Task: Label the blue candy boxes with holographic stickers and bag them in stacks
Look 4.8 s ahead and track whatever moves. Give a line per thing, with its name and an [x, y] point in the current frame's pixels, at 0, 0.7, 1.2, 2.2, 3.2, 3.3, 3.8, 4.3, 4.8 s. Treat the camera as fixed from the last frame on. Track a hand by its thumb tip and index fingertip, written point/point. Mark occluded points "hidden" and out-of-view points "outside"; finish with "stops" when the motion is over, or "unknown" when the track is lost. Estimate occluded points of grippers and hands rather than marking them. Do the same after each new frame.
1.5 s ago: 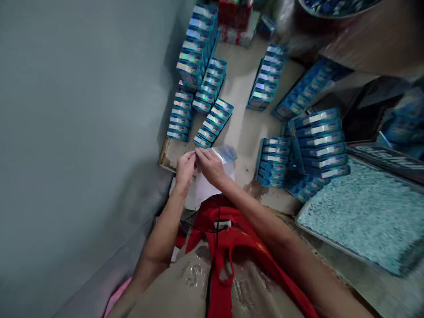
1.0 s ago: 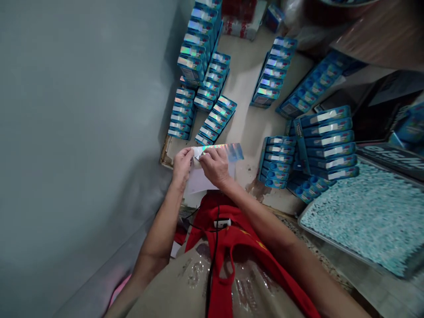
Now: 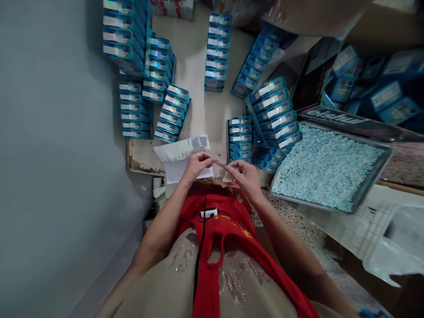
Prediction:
holographic sticker sheet: [184, 159] [184, 159] [184, 159] [184, 159] [187, 160] [186, 161] [193, 166] [196, 166] [196, 164]
holographic sticker strip: [221, 164] [234, 148] [237, 147] [240, 148] stops
holographic sticker strip: [229, 184] [239, 161] [241, 158] stops
left hand: [217, 159]/[212, 160] [232, 145]/[227, 148] [234, 144]/[228, 146] [235, 155]/[229, 157] [189, 154]/[180, 152] [169, 155]/[153, 150] [169, 158]/[168, 160] [173, 155]/[172, 157] [171, 155]/[171, 158]
right hand: [225, 166]/[228, 171] [244, 145]/[244, 148] [243, 144]/[250, 143] [246, 153]/[254, 147] [250, 155]/[257, 157] [241, 158]/[248, 158] [176, 156]/[172, 153] [184, 161]/[176, 151] [182, 159]/[175, 152]

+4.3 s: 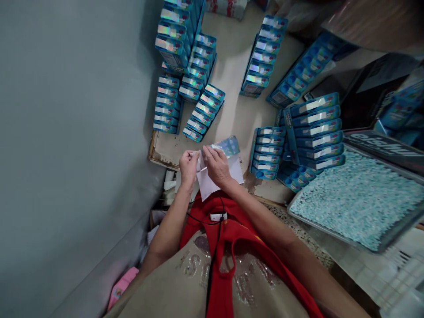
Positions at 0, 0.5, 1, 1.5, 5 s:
holographic sticker sheet: [219, 167] [219, 165] [214, 159] [226, 157] [226, 157]
holographic sticker strip: hidden hidden [223, 166] [249, 176] hidden
holographic sticker strip: hidden hidden hidden [257, 195] [285, 177]
left hand: [199, 152]/[197, 154] [197, 152]/[196, 155] [192, 147]/[187, 146] [247, 173]/[241, 173] unknown
right hand: [208, 160]/[201, 148] [206, 158]/[200, 149] [222, 166]/[224, 167] [256, 179]/[256, 182] [295, 163]/[279, 162]

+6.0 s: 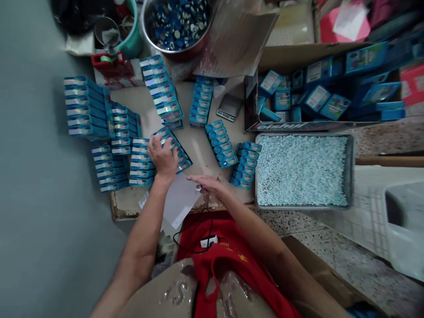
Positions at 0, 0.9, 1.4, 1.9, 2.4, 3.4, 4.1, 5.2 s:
holographic sticker sheet: [176, 200] [176, 200] [176, 200] [176, 200] [176, 200] [176, 200] [172, 203] [176, 214]
stack of blue candy boxes: [221, 144] [222, 188] stops
stack of blue candy boxes: [201, 102] [201, 102] [201, 102] [201, 102] [201, 102] [204, 101] [220, 133] [220, 133]
holographic sticker strip: [199, 188] [245, 171] [224, 181] [216, 175] [217, 175] [221, 173] stops
left hand: [177, 147]/[175, 139] [232, 182]/[233, 167] [222, 180]/[220, 179] [211, 174]/[209, 179] [211, 173]/[209, 177] [209, 130]/[194, 122] [165, 193]/[164, 194] [158, 208]/[161, 206]
right hand: [189, 175]/[194, 181] [253, 175]/[255, 164] [227, 184]/[229, 173] [221, 170]/[228, 164] [220, 171]/[225, 165] [240, 182]/[244, 174] [226, 190]/[226, 187] [169, 210]/[166, 209]

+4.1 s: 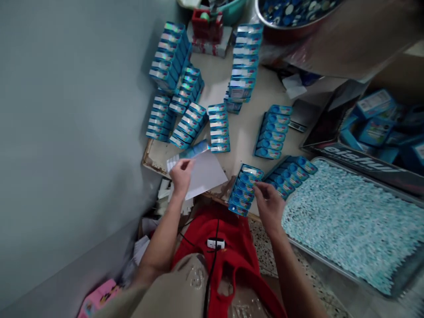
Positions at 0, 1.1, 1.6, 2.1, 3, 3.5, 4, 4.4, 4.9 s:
holographic sticker sheet: [199, 170] [197, 183] [192, 169] stops
holographic sticker strip: hidden hidden [210, 187] [240, 187] [247, 177] [251, 178] stops
holographic sticker strip: hidden hidden [208, 205] [225, 200] [247, 193] [252, 194] [246, 191] [244, 186] [245, 185]
left hand: [194, 160]/[192, 161] [180, 169]/[182, 170] [194, 171]/[196, 169] [237, 184]/[235, 185] [244, 174]/[241, 173] [238, 172]/[236, 172] [244, 191]/[239, 192] [240, 182]/[236, 184] [242, 182]/[240, 184]
right hand: [255, 187]/[254, 185] [188, 177]/[186, 174] [210, 189]/[211, 191] unknown

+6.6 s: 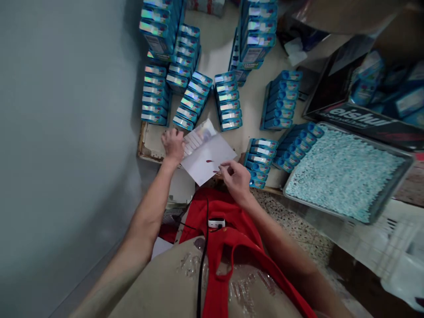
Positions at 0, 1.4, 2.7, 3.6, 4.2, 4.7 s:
holographic sticker strip: [221, 165] [256, 164] hidden [259, 166] stops
holographic sticker strip: [218, 173] [258, 178] [282, 201] [259, 174] [254, 172] [257, 173]
left hand: [190, 140]/[187, 139] [252, 161]/[248, 163] [279, 170]/[280, 168] [253, 171]/[249, 174] [250, 169]/[247, 172] [194, 139]/[187, 137]
right hand: [222, 167]/[221, 168] [263, 163]/[266, 166] [292, 194]/[285, 195] [266, 173]/[275, 174] [262, 170]/[272, 172] [266, 175]/[271, 173]

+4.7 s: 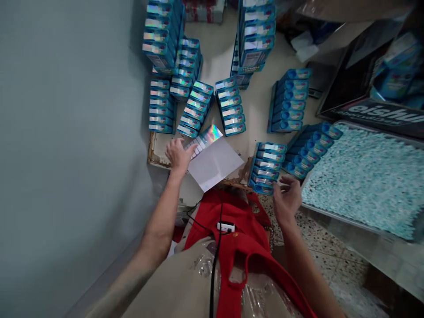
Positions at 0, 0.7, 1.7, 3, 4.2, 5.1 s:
holographic sticker sheet: [212, 158] [206, 178] [209, 154] stops
stack of blue candy boxes: [267, 168] [267, 168] [267, 168] [269, 163] [266, 153] [249, 152]
holographic sticker strip: hidden hidden [244, 184] [264, 184] hidden hidden
holographic sticker strip: hidden hidden [249, 198] [275, 202] [319, 167] [290, 160]
left hand: [198, 145]/[191, 143] [200, 151]/[196, 158] [239, 181]/[236, 182] [260, 161]/[257, 157] [317, 153]/[299, 161] [290, 154]/[283, 156]
right hand: [273, 181]/[279, 179] [206, 150]/[201, 145] [253, 184]/[251, 186] [279, 187]/[281, 190] [341, 165]/[326, 160] [300, 160]/[308, 161]

